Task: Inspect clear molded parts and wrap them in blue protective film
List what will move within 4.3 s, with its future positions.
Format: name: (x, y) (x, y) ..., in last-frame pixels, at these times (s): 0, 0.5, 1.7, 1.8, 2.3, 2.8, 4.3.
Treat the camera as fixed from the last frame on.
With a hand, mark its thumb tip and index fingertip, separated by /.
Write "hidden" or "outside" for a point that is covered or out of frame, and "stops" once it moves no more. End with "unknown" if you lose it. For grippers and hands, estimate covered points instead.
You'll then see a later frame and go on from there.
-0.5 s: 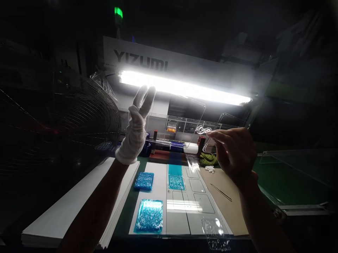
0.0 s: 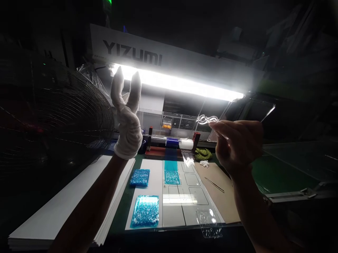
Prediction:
clear molded plastic panel: (144, 109) (146, 130) (194, 179) (197, 178) (207, 174) (211, 184) (210, 198)
clear molded plastic panel: (232, 130) (211, 143) (212, 188) (214, 190) (225, 181) (232, 193) (228, 202)
clear wavy plastic sprue: (207, 120) (194, 138) (195, 184) (198, 183) (208, 182) (214, 192) (215, 194)
left hand: (117, 88)/(117, 68) (154, 143)/(141, 106) (194, 189)/(188, 159) (205, 188)/(192, 161) (205, 183)/(204, 168) (217, 195)/(212, 174) (221, 199)/(199, 191)
right hand: (216, 131)/(207, 127) (202, 143)/(198, 143) (220, 197)/(212, 163) (223, 198)/(213, 165) (234, 187)/(224, 159) (239, 201)/(229, 170) (211, 178)/(211, 178)

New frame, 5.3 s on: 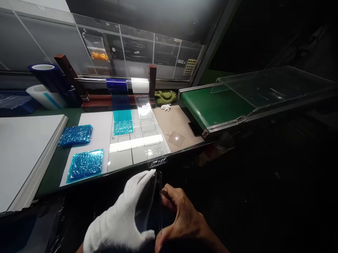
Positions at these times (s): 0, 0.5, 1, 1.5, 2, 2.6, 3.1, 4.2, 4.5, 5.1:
metal craft knife: (165, 195) (153, 218) (148, 232) (179, 166) (186, 133) stops
clear molded plastic panel: (151, 207) (137, 235) (132, 239) (129, 194) (140, 170) (157, 157) (154, 141) (151, 141) stops
clear molded plastic panel: (176, 139) (176, 139) (176, 139) (176, 139) (176, 139) (176, 139) (176, 139) (176, 139) (175, 139) (152, 168)
clear wavy plastic sprue: (168, 134) (168, 134) (168, 134) (168, 134) (168, 134) (168, 134) (168, 134) (168, 134) (170, 133) (163, 160)
left hand: (152, 228)/(152, 173) outside/(138, 193) outside/(135, 196) (136, 209)/(115, 171) (127, 164)/(148, 159) (134, 148)/(158, 144) (128, 158)/(147, 154) (125, 168)/(141, 162) (132, 165)/(137, 158) (157, 177)/(138, 148)
right hand: outside/(162, 202) outside/(143, 229) outside/(142, 252) (179, 167)/(175, 163) (183, 127)/(184, 127) (158, 163)/(151, 135) (155, 148)/(150, 129) (168, 130)/(168, 126) (169, 129)/(169, 133) (171, 146)/(165, 148)

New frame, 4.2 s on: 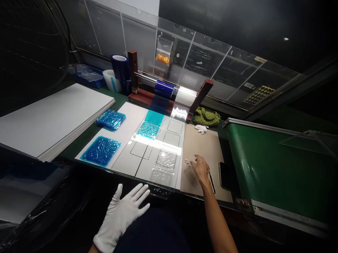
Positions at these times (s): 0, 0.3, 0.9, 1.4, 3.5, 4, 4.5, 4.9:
metal craft knife: (211, 181) (211, 181) (211, 181) (211, 181) (211, 181) (212, 173) (181, 186) outside
clear molded plastic panel: (194, 177) (194, 179) (144, 220) (121, 243) hidden hidden hidden outside
clear wavy plastic sprue: (187, 162) (192, 166) (162, 222) (136, 235) hidden hidden hidden hidden
left hand: (123, 185)/(143, 183) (127, 193)/(140, 180) (141, 252)/(137, 194) outside/(129, 216) unknown
right hand: (192, 160)/(194, 155) (193, 162)/(191, 165) (184, 218)/(174, 208) (128, 243)/(125, 250) outside (213, 174)/(214, 173) (182, 188)/(176, 188) unknown

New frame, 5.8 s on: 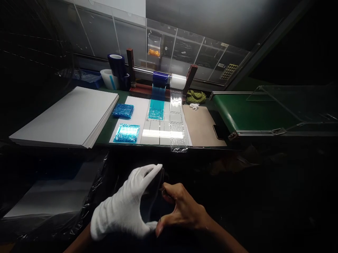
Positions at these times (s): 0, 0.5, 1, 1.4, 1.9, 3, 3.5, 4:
metal craft knife: (165, 191) (176, 187) (168, 178) (193, 172) (204, 148) (203, 134) stops
clear molded plastic panel: (154, 199) (151, 190) (153, 183) (153, 177) (142, 176) (180, 134) (185, 119) (179, 113)
left hand: (159, 225)/(160, 166) (154, 207)/(154, 160) (155, 193)/(155, 157) (154, 187)/(152, 152) (141, 162)/(153, 156) (178, 134)/(167, 121) (173, 132)/(158, 120) (168, 142)/(155, 136)
right hand: (154, 242)/(167, 206) (158, 223)/(173, 198) (163, 184)/(164, 187) (185, 172)/(188, 180) (204, 151)/(203, 150) (176, 147)/(183, 126) (182, 126)/(186, 112) (181, 122)/(181, 109)

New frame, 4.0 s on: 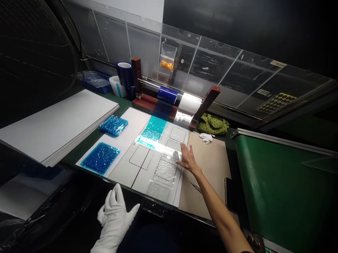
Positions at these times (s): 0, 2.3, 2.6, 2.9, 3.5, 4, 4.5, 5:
metal craft knife: (196, 188) (196, 188) (196, 188) (196, 188) (196, 188) (201, 192) (185, 190) (164, 182)
blue protective film strip: (154, 130) (151, 130) (144, 140) (135, 154) (136, 153) (138, 150) (142, 147) (142, 147)
left hand: (135, 199)/(116, 185) (133, 137)/(134, 138) unknown
right hand: (176, 161)/(180, 143) (153, 156)/(154, 156) (133, 168)/(138, 174) (115, 206)/(120, 213) (116, 207)/(119, 210) (195, 195)/(194, 190) (185, 189)/(180, 185) (158, 180)/(156, 182)

